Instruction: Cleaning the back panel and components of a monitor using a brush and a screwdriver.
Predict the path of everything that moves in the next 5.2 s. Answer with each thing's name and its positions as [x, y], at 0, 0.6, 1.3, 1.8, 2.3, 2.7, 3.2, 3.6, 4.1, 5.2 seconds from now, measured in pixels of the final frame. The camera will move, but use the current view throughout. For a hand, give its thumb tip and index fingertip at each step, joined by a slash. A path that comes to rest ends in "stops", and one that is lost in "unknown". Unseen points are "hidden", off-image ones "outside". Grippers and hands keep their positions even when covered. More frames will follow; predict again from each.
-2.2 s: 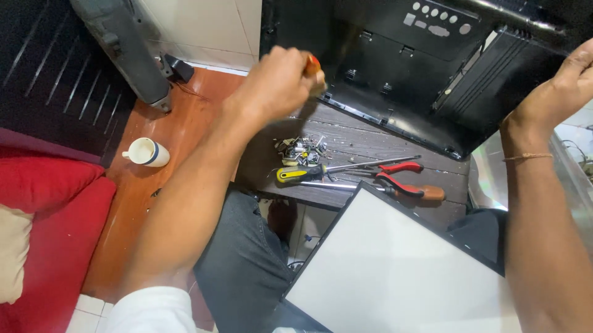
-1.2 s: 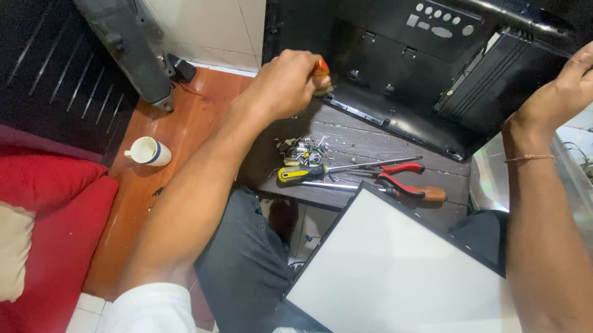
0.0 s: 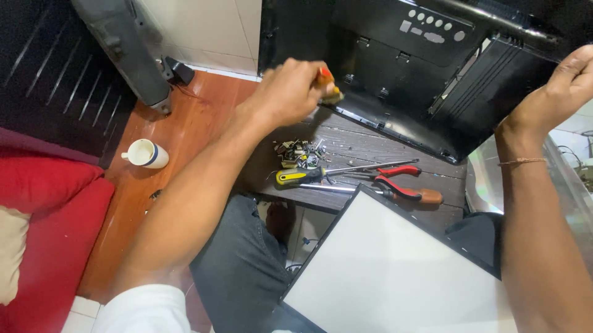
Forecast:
black plastic monitor back cover: [423, 56] [422, 56] [422, 55] [423, 55] [417, 54] [416, 52] [412, 52] [411, 55] [407, 53] [401, 56]
yellow paintbrush with red tip: [329, 86] [320, 69] [327, 76] [376, 66] [403, 107] [418, 111] [422, 137] [443, 131] [431, 85] [374, 23]
left hand: [326, 86]/[326, 86] [326, 70]/[320, 73] [331, 76]/[321, 84] [364, 79]/[384, 59] [401, 116]/[401, 107] [417, 122]/[424, 106] [414, 143]/[431, 133] [440, 142]/[457, 129] [427, 97]/[429, 80] [370, 37]/[376, 15]
right hand: [592, 53]/[567, 66] [592, 54]/[573, 79] [592, 51]/[569, 78] [592, 53]/[570, 74] outside/[566, 73] outside/[569, 73] outside/[570, 72] outside/[566, 72] [590, 51]/[561, 73] [579, 50]/[556, 72]

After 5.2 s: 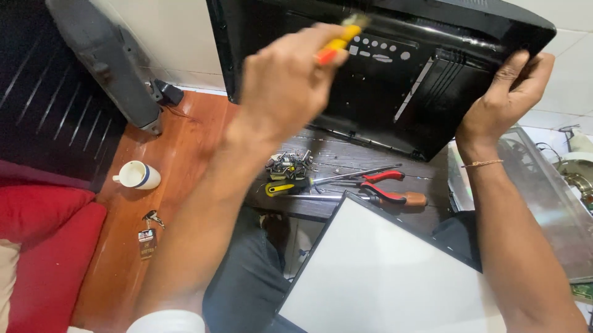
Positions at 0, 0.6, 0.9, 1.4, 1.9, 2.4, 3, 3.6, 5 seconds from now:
yellow paintbrush with red tip: [341, 40] [250, 8] [330, 45] [340, 50] [316, 42] [343, 54] [260, 27] [273, 46] [278, 15]
left hand: [339, 53]/[342, 33] [254, 17]/[242, 21] [319, 61]/[330, 49] [325, 69]/[343, 56] [307, 69]/[322, 51] [329, 71]/[353, 48] [258, 49]/[265, 25] [278, 51]/[267, 51] [282, 27]/[278, 12]
right hand: [529, 55]/[513, 75] [528, 55]/[516, 74] [526, 57]/[514, 75] [526, 57]/[514, 70] [521, 59]/[508, 63] [528, 58]/[515, 66] [528, 55]/[513, 62] [527, 54]/[525, 36] [525, 57]/[534, 34]

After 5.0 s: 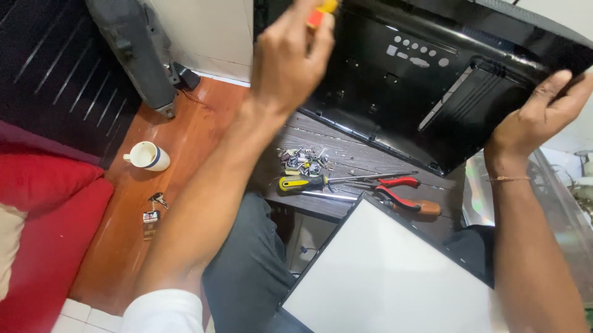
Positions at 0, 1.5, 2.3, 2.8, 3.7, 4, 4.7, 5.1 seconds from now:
yellow paintbrush with red tip: [324, 7] [358, 40] [371, 28] [345, 20] outside [268, 2] [288, 53] [275, 52]
left hand: [327, 20]/[325, 5] [361, 57]/[356, 46] [355, 52]/[376, 30] [346, 38]/[349, 18] [274, 8]/outside [272, 14]/outside [262, 79]/[283, 56] [261, 76]/[271, 65]
right hand: [570, 76]/[582, 54] [572, 74]/[560, 67] [575, 77]/[566, 66] [573, 77]/[588, 52] [567, 77]/[563, 61] [566, 77]/[590, 53] [563, 74]/[550, 91] [566, 75]/[562, 64]

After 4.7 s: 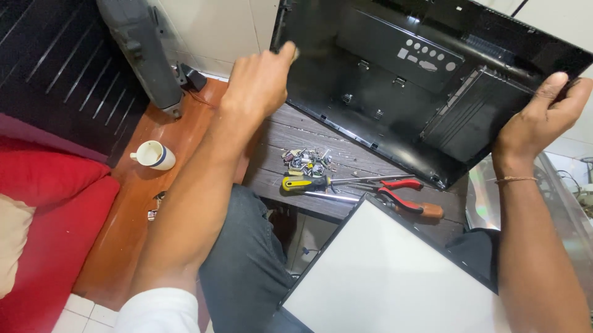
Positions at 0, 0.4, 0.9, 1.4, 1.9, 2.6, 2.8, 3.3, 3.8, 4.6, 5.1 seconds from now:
yellow paintbrush with red tip: [293, 55] [280, 54] [299, 72] [320, 92] [328, 88] [315, 83] [322, 82] [302, 73] [318, 93] [323, 98] [335, 83]
left hand: [267, 80]/[288, 57] [266, 77]/[276, 66] [294, 101]/[296, 95] [318, 88]/[308, 87] [328, 88]/[322, 82] [313, 85]/[310, 77] [325, 84]/[320, 80] [297, 76]/[298, 71] [312, 99]/[313, 99] [330, 82]/[313, 93] [340, 85]/[329, 81]
right hand: [566, 77]/[553, 93] [568, 78]/[565, 66] [567, 76]/[556, 97] [569, 75]/[572, 57] [570, 74]/[560, 70] [569, 75]/[556, 74] [568, 76]/[558, 82] [568, 74]/[556, 94] [567, 75]/[555, 97] [565, 76]/[554, 100] [566, 75]/[553, 90]

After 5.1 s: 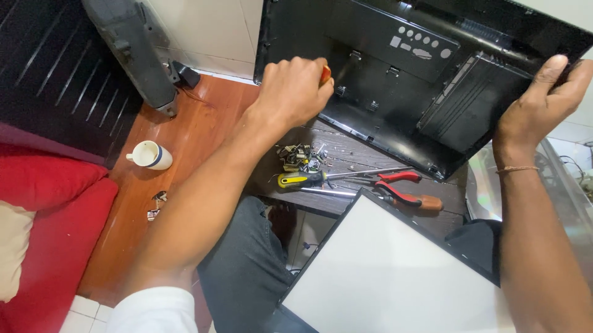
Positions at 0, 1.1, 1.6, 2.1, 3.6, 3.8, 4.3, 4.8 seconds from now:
black plastic monitor back cover: [411, 71] [410, 72] [409, 72] [407, 73] [399, 69] stops
yellow paintbrush with red tip: [325, 77] [339, 98] [352, 106] [388, 90] [473, 75] [446, 123] [447, 116] [439, 79]
left hand: [330, 79]/[319, 75] [345, 92]/[335, 91] [357, 103]/[344, 105] [386, 99]/[375, 91] [464, 99]/[462, 69] [449, 129]/[428, 126] [448, 123]/[427, 124] [434, 79]/[426, 79]

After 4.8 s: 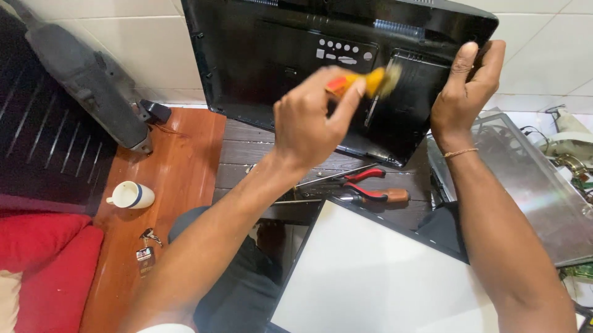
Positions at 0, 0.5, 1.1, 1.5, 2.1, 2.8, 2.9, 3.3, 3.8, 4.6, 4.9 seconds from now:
black plastic monitor back cover: [340, 74] [340, 74] [332, 72] [327, 71] [341, 79] [334, 83] [332, 84] [330, 89] [323, 91] stops
yellow paintbrush with red tip: [364, 82] [361, 71] [389, 69] [436, 79] [407, 137] [356, 118] [344, 118] [397, 111] [402, 106] [388, 123] [361, 119]
left hand: [357, 83]/[355, 84] [355, 81]/[353, 78] [386, 83]/[380, 68] [421, 78]/[433, 76] [380, 142]/[399, 147] [363, 120]/[342, 124] [348, 119]/[332, 123] [398, 94]/[390, 110] [399, 93]/[388, 113] [396, 120]/[384, 128] [370, 106]/[354, 118]
right hand: [474, 45]/[468, 62] [475, 46]/[467, 62] [470, 51]/[463, 66] [471, 54]/[465, 70] [479, 46]/[469, 68] [458, 42]/[456, 68] [452, 46]/[449, 71] [449, 53]/[447, 79] [434, 66]/[434, 86] [418, 80]/[418, 74] [419, 80]/[417, 75]

